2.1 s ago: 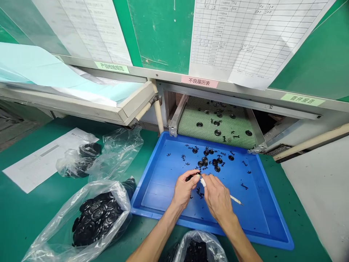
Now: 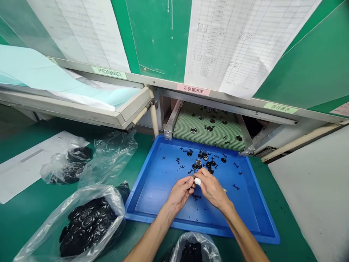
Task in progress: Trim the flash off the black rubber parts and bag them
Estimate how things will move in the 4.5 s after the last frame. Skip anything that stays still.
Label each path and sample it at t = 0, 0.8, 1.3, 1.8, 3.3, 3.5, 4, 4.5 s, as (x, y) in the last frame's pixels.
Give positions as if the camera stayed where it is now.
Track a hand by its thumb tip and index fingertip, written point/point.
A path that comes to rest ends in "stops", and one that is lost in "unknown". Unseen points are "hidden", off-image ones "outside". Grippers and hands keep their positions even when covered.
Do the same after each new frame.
thin trimming knife: (224, 191) hidden hidden (227, 222) stops
small bunch of black rubber discs: (193, 182) (190, 181) (195, 197) hidden hidden hidden hidden hidden
large handful of black rubber discs: hidden hidden hidden (212, 167) (208, 183) (210, 185) (183, 173) (184, 174)
black rubber disc: hidden hidden hidden hidden hidden hidden (194, 134) (192, 172)
left hand: (195, 178)/(197, 180) (194, 177)/(195, 177) (198, 194)/(200, 201) outside (208, 178)/(207, 187) (207, 178)/(209, 179) (183, 167)/(185, 169) (190, 168)/(190, 170)
right hand: (202, 181)/(192, 178) (203, 184)/(196, 186) (224, 199)/(218, 199) (214, 175)/(209, 169) (208, 187)/(208, 182) (207, 180)/(207, 179) (196, 138)/(191, 134) (198, 177)/(194, 171)

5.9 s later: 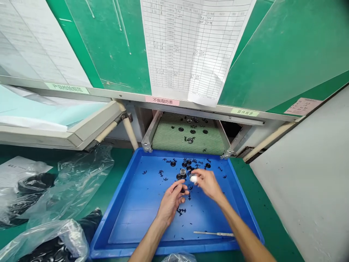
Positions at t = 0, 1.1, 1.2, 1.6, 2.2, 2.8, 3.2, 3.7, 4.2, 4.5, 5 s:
large handful of black rubber discs: (182, 189) (172, 193) (173, 194) (177, 193) (173, 192) (181, 201) (180, 203) (172, 194) (175, 195) (180, 201) (181, 206)
black rubber disc: hidden (186, 159) (180, 176) (185, 191) hidden hidden hidden hidden hidden hidden hidden
black rubber disc: hidden hidden (206, 166) (206, 166) (210, 165) (189, 190) (185, 193) hidden hidden hidden hidden
black rubber disc: hidden hidden hidden hidden hidden hidden hidden (193, 168) (192, 184) (189, 189) (188, 195)
left hand: (183, 184)/(185, 181) (173, 179)/(176, 180) (175, 180)/(179, 179) (184, 186)/(186, 190) (172, 179)/(172, 186) (188, 189)/(187, 194) (185, 185)/(186, 195) (175, 181)/(176, 182) (178, 183)/(177, 182) (185, 186)/(186, 187) (186, 188)/(187, 193)
right hand: (198, 176)/(192, 173) (190, 160)/(187, 158) (185, 175)/(183, 174) (186, 188)/(183, 189) (211, 170)/(206, 165) (191, 191)/(185, 184) (189, 187)/(183, 190) (197, 173)/(192, 167) (193, 185)/(191, 179) (192, 190)/(192, 184) (191, 190)/(187, 193)

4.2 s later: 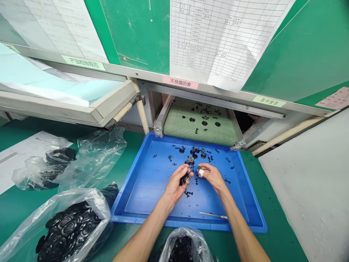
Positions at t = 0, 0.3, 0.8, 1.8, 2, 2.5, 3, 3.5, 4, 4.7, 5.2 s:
large handful of black rubber discs: (184, 178) (189, 184) (190, 188) (189, 179) (190, 183) (184, 177) (185, 181) (186, 178) (185, 178) (186, 181) (178, 174)
black rubber disc: (200, 170) (198, 174) (196, 179) hidden hidden hidden hidden hidden hidden hidden hidden
black rubber disc: hidden hidden hidden hidden hidden (193, 151) (190, 169) (191, 171) hidden hidden hidden
black rubber disc: hidden hidden hidden hidden hidden hidden (196, 159) (197, 159) (195, 164) (190, 171) hidden
left hand: (187, 168)/(186, 166) (194, 171)/(195, 172) (195, 173)/(195, 178) (195, 172)/(195, 173) (194, 173)/(195, 178) (184, 163)/(186, 168) (187, 166)/(189, 171) (191, 169)/(191, 169) (189, 168)/(188, 168) (189, 168)/(190, 174) (178, 163)/(178, 165)
right hand: (201, 171)/(199, 166) (200, 175)/(200, 170) (199, 175)/(195, 178) (197, 170)/(196, 171) (197, 176)/(193, 174) (196, 153)/(193, 151) (194, 168)/(191, 165) (199, 167)/(193, 163) (197, 163)/(193, 160) (200, 161)/(194, 161) (199, 155)/(197, 150)

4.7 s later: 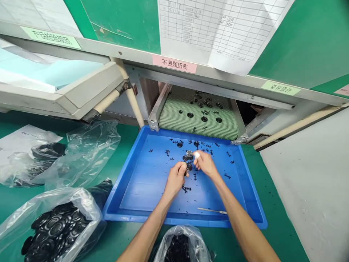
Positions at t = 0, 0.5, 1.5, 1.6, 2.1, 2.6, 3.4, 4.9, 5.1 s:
large handful of black rubber discs: (184, 177) (175, 170) (178, 171) (178, 171) (183, 176) (183, 183) (176, 174) (174, 173) (177, 176)
black rubber disc: (219, 120) (219, 120) (219, 120) (220, 121) (214, 138) (188, 176) hidden hidden hidden
left hand: (187, 164)/(189, 169) (176, 158)/(176, 161) (183, 160)/(184, 158) (181, 159)/(183, 159) (186, 164)/(189, 163) (189, 168)/(188, 173) (178, 160)/(180, 158) (174, 159)/(177, 160) (183, 163)/(183, 161)
right hand: (199, 156)/(193, 156) (199, 149)/(196, 144) (213, 142)/(207, 138) (222, 128)/(217, 122) (212, 142)/(209, 139) (193, 174)/(188, 168) (193, 156)/(188, 152) (195, 162)/(190, 159) (199, 164)/(194, 159)

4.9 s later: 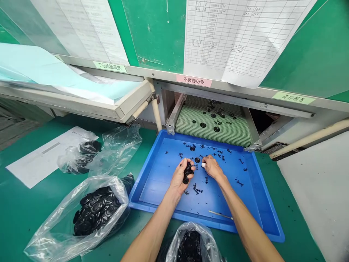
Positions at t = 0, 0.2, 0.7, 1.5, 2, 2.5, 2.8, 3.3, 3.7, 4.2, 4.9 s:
large handful of black rubber discs: (187, 172) (190, 175) (199, 186) (96, 206) hidden hidden hidden hidden hidden hidden hidden
few black rubber discs: hidden hidden hidden hidden (204, 170) (187, 181) (185, 172) (184, 161) (186, 173) (170, 174) (187, 180)
left hand: (188, 159)/(190, 161) (195, 164)/(195, 162) (207, 176)/(205, 182) (98, 208)/(104, 196) (107, 199)/(104, 187) (192, 181)/(191, 176) (179, 177)/(179, 178) (178, 168)/(179, 170) (184, 169)/(185, 174) (171, 167)/(174, 167) (190, 176)/(191, 179)
right hand: (206, 165)/(201, 163) (210, 167)/(205, 163) (209, 181)/(202, 177) (199, 159)/(196, 157) (203, 173)/(200, 168) (193, 176)/(188, 174) (197, 151)/(194, 150) (189, 161)/(184, 157) (195, 170)/(189, 168) (195, 174)/(187, 170) (194, 181)/(187, 179)

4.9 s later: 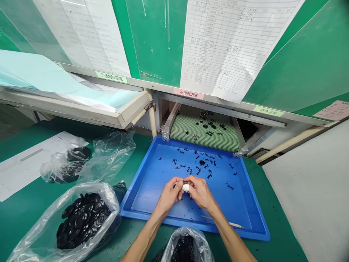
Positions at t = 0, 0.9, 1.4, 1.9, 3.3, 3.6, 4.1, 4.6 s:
few black rubber discs: (181, 186) (175, 180) (182, 186) (185, 192) (184, 190) (182, 189) (185, 191) (173, 183)
black rubber disc: hidden hidden hidden hidden (203, 181) (195, 187) (190, 192) hidden
left hand: (185, 181)/(185, 184) (178, 174)/(178, 171) (190, 181)/(191, 183) (189, 184)/(186, 194) (187, 178)/(189, 180) (177, 172)/(188, 181) (187, 180)/(189, 183) (176, 175)/(178, 175)
right hand: (188, 186)/(182, 185) (206, 166)/(201, 162) (196, 187)/(188, 183) (194, 190)/(187, 188) (200, 183)/(201, 176) (195, 191)/(192, 182) (193, 189)/(187, 184) (194, 168)/(188, 166)

